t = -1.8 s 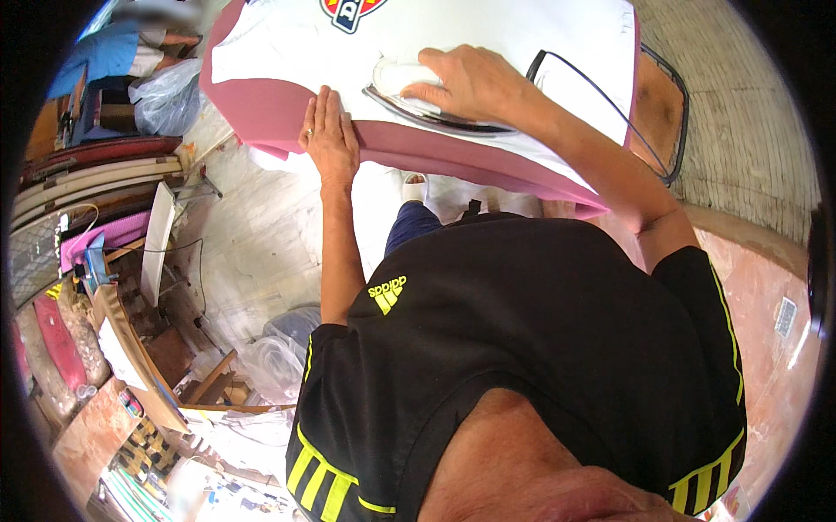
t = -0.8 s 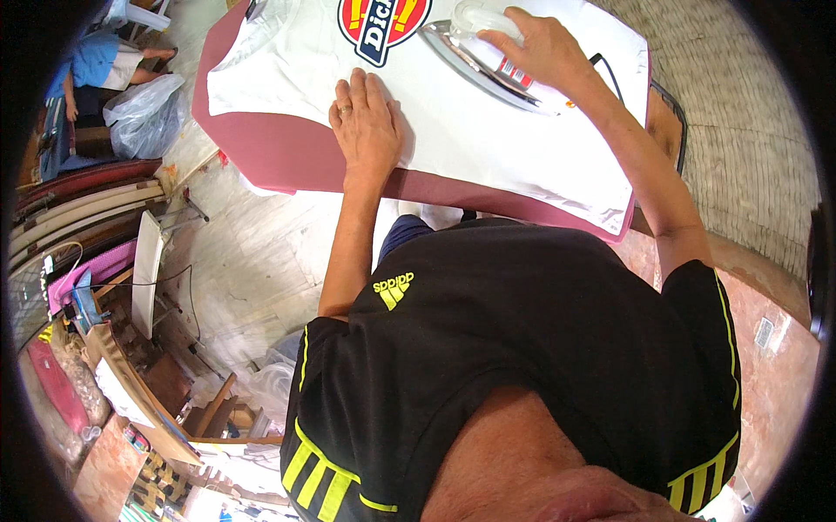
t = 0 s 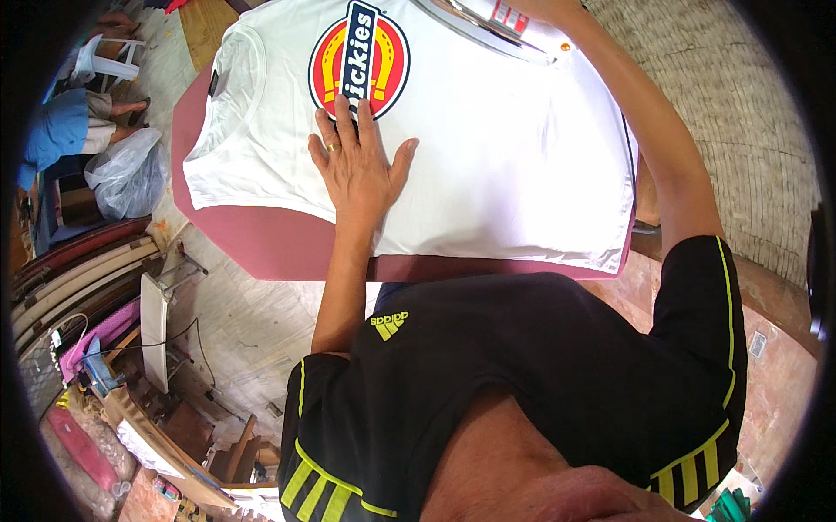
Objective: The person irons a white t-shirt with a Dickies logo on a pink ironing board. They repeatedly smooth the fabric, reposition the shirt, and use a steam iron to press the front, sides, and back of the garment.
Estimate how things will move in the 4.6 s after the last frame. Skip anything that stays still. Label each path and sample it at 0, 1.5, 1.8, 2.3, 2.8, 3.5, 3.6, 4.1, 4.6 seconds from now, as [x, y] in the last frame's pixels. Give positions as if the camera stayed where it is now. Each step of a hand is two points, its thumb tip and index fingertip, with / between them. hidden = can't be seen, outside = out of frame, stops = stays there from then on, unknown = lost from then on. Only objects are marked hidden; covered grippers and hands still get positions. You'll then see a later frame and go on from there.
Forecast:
white steam iron: [499, 23] [542, 101] [542, 98] [544, 96] [543, 103] [536, 145] [553, 119] [560, 103] [624, 94]
left hand: [412, 140]/[361, 104] [368, 141]/[367, 131] [207, 270]/[201, 272] [380, 155]/[376, 137] [378, 163]/[364, 154] [455, 190]/[415, 140] [457, 193]/[422, 144] [453, 197]/[420, 146] [455, 201]/[426, 148]
right hand: outside [493, 18]/[518, 13] [496, 19]/[521, 14] [500, 21]/[525, 16] [497, 25]/[522, 17] [534, 140]/[542, 109] [554, 115]/[562, 92] [552, 84]/[558, 66] [631, 74]/[641, 65]

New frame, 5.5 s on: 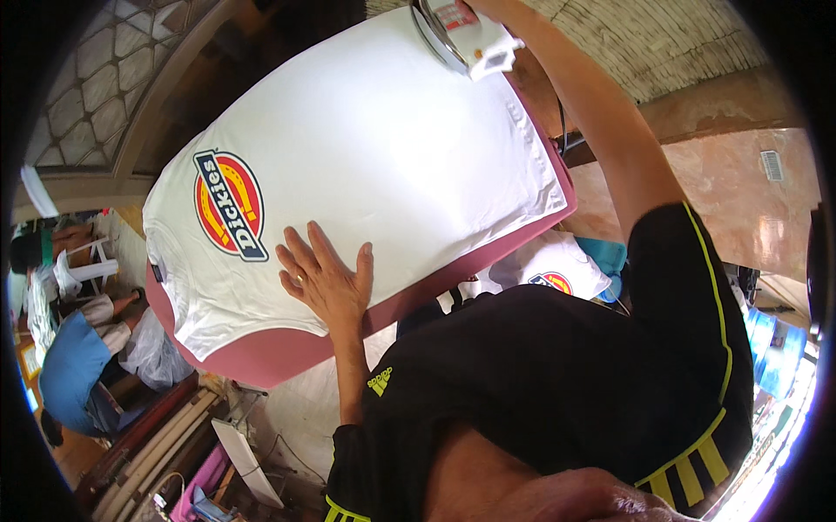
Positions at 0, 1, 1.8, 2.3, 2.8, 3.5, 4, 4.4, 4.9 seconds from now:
white steam iron: [464, 33] [479, 85] [486, 194] [458, 83] [438, 54] [433, 47] [500, 105] [495, 86] [501, 83]
white sleeveless Dickies t-shirt: [355, 176] [355, 176] [355, 176] [355, 176] [355, 176] [355, 176] [367, 174] [372, 175] [334, 202]
left hand: [365, 246]/[309, 227] [372, 245]/[325, 216] [341, 256]/[289, 247] [321, 230]/[284, 218] [333, 100]/[318, 73] [326, 91]/[319, 72] [444, 7]/[443, 1] outside [431, 14]/outside
right hand: outside [491, 38]/[505, 35] [476, 182]/[477, 161] [440, 52]/[439, 49] [445, 5]/[444, 22] [430, 7]/[438, 25] [518, 86]/[520, 76] [513, 57]/[520, 45] [506, 34]/[509, 30]

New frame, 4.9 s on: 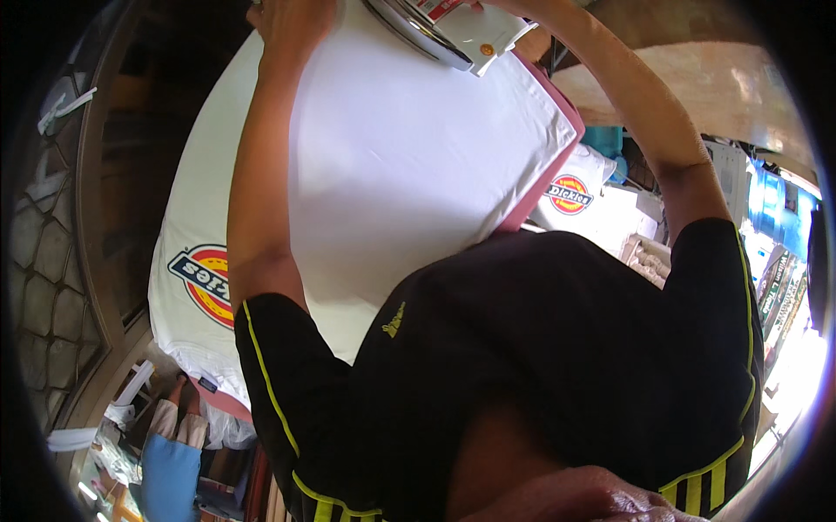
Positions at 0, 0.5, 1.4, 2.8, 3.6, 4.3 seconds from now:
white steam iron: [451, 26] [542, 123] [485, 224] [386, 316] [408, 294] [311, 408]
white sleeveless Dickies t-shirt: [366, 183] [366, 183] [366, 183] [366, 183] [296, 248] [300, 253]
left hand: outside [448, 170]/[396, 144] [424, 307]/[388, 323] [298, 373]/[276, 377] [267, 402]/[257, 417] [263, 401]/[268, 401]
right hand: outside [552, 107]/[536, 80] [477, 226]/[460, 204] [373, 326]/[361, 290] [390, 296]/[394, 271] [308, 418]/[300, 392]

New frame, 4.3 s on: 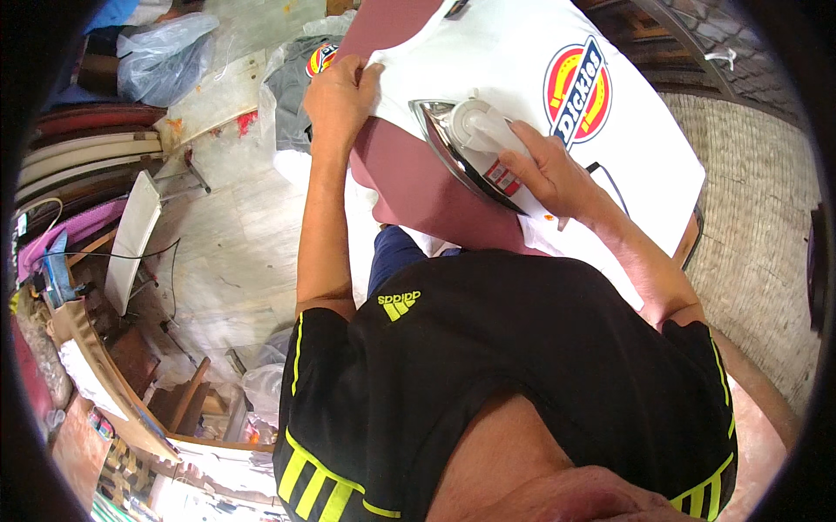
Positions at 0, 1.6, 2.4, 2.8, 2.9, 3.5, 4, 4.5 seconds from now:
white steam iron: [486, 154] [529, 217] [429, 110] [424, 99] [441, 103] [495, 143] [503, 167] [471, 150]
white sleeveless Dickies t-shirt: [562, 144] [592, 167] stops
left hand: [379, 68]/[361, 75] [597, 234]/[597, 221] [545, 112]/[516, 102] [549, 115]/[518, 105] [560, 128]/[533, 115] [604, 198]/[578, 179] [611, 230]/[592, 201] [573, 186]/[568, 164]
right hand: [503, 154]/[500, 140] [528, 217]/[522, 205] [487, 132]/[465, 105] [507, 156]/[491, 120] [519, 171]/[503, 133] [543, 206]/[534, 177] [538, 219]/[529, 190] [504, 199]/[487, 172]

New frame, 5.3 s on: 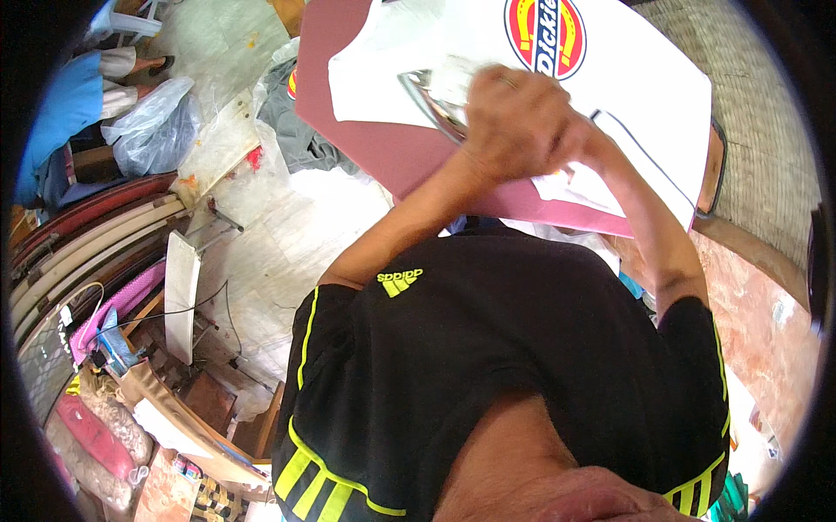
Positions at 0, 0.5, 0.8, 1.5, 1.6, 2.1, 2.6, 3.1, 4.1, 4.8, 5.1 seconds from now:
white steam iron: [464, 102] [447, 110] [376, 96] [506, 127] [509, 128] [569, 158] [619, 163] [599, 223] [683, 137] [667, 177] [659, 210]
left hand: [576, 127]/[562, 108] [573, 137]/[554, 101] [496, 83]/[474, 56] [614, 184]/[608, 156] [614, 187]/[608, 155] [656, 222]/[659, 192] [681, 181]/[674, 167] [637, 222]/[635, 209] [609, 86]/[607, 47] [598, 85]/[595, 51] [593, 105]/[583, 66]
right hand: [497, 135]/[484, 119] [509, 150]/[503, 136] [438, 130]/[426, 120] [565, 168]/[562, 149] [567, 168]/[566, 150] [606, 187]/[608, 173] [622, 148]/[618, 138] [567, 197]/[566, 187] [701, 105]/[707, 88] [669, 172]/[672, 157] [655, 212]/[655, 186]

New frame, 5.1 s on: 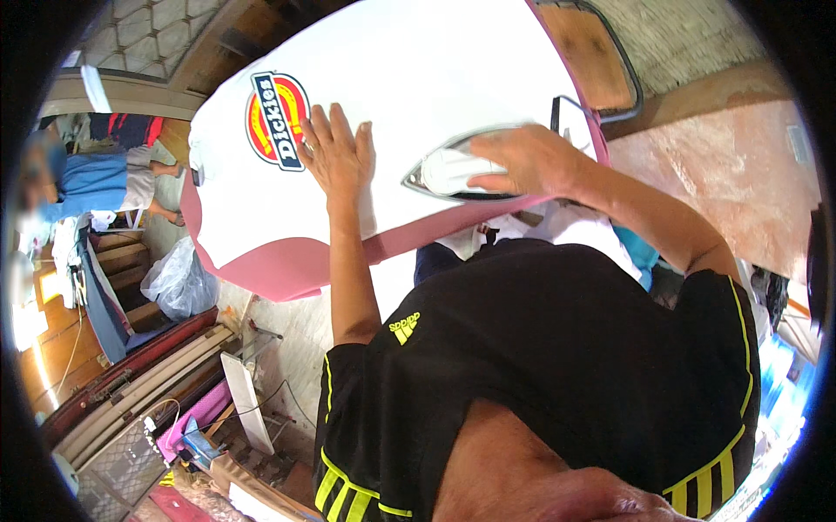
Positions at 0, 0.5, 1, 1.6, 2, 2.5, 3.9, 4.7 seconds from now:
white steam iron: [473, 167] [362, 44] [364, 61] [504, 75] [567, 125] [578, 39] [614, 54] [614, 54]
white sleeveless Dickies t-shirt: [398, 117] [398, 117] [398, 117] [398, 117] [398, 117] [398, 117] [401, 141] [436, 108]
left hand: [367, 125]/[334, 106] [363, 134]/[329, 117] [359, 134]/[315, 120] [417, 106]/[380, 80] [477, 135]/[438, 94] [530, 111]/[535, 90] [528, 77]/[527, 59] [586, 226]/[598, 173]
right hand: [471, 172]/[469, 141] [345, 33]/[356, 18] [354, 49]/[365, 33] [505, 74]/[515, 55] [578, 143]/[582, 116] outside [564, 138]/[555, 132] [498, 48]/[491, 19]

